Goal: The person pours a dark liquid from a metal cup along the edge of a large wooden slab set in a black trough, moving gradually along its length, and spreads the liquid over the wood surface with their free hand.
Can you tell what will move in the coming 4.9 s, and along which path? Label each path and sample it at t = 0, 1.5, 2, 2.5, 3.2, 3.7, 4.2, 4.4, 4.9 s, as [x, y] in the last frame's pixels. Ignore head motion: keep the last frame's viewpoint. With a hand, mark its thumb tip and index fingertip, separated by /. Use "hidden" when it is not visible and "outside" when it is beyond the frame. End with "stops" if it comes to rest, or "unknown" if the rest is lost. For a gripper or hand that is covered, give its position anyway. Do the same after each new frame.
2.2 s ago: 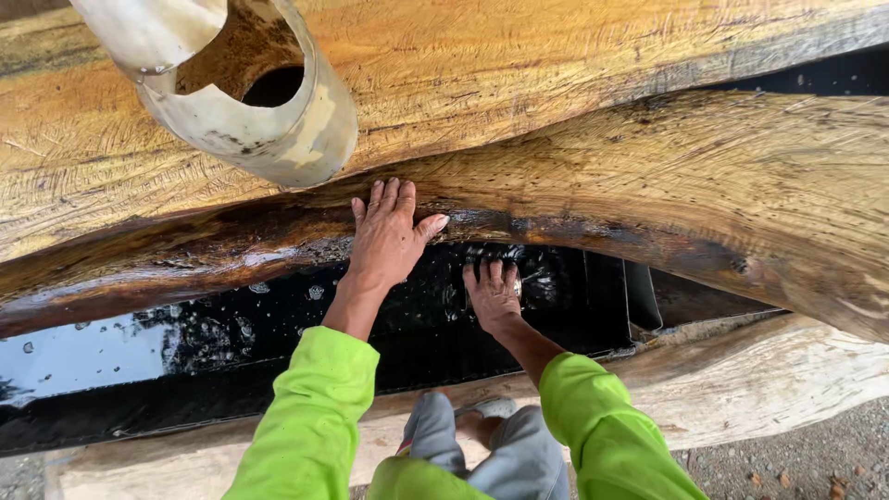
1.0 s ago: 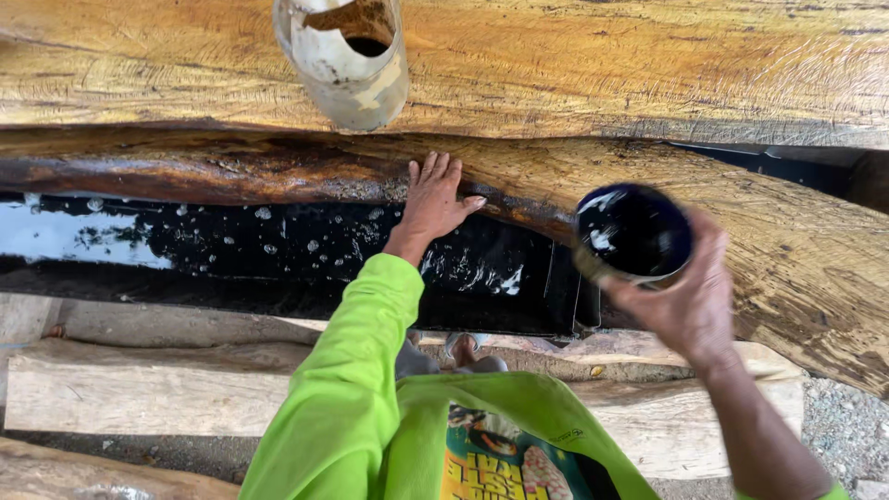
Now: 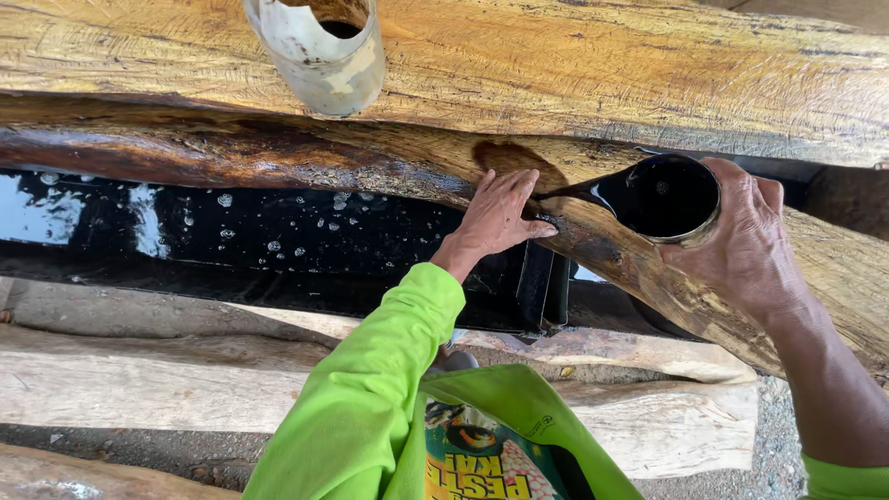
metal cup: [668, 200] [665, 199] [679, 201] [675, 198] [637, 187] [582, 165] [517, 141] [499, 136] [447, 260]
left hand: [555, 236]/[531, 169] [553, 233]/[537, 174] [552, 233]/[538, 176] [554, 234]/[538, 175] [558, 235]/[536, 173] [508, 213]/[479, 159] [457, 197]/[431, 148] [451, 195]/[427, 149] [422, 187]/[426, 150]
right hand: [659, 259]/[710, 162] [666, 256]/[700, 157] [682, 263]/[722, 162] [678, 261]/[714, 158] [648, 243]/[666, 141] [606, 217]/[597, 124] [549, 187]/[517, 103] [532, 174]/[485, 104] [479, 276]/[433, 239]

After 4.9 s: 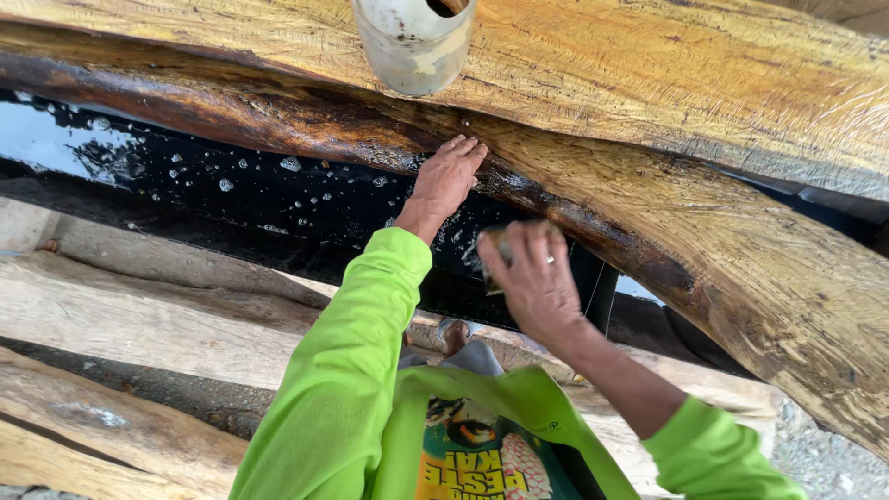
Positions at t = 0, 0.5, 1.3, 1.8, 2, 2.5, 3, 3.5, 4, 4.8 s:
metal cup: [497, 258] [488, 259] [475, 260] [602, 278] [701, 257] [718, 220] [711, 215] [701, 213] [696, 209] [690, 207]
left hand: [478, 178]/[488, 140] [468, 202]/[469, 154] [464, 201]/[466, 154] [491, 204]/[479, 144] [538, 220]/[514, 151] [593, 249]/[569, 177] [591, 239]/[565, 171] stops
right hand: [527, 279]/[487, 235] [506, 270]/[502, 231] [471, 286]/[506, 239] [580, 322]/[665, 256] [668, 301]/[781, 228] [698, 278]/[776, 186] [693, 268]/[767, 177] [691, 268]/[753, 173] [686, 270]/[744, 170] [685, 265]/[735, 167]

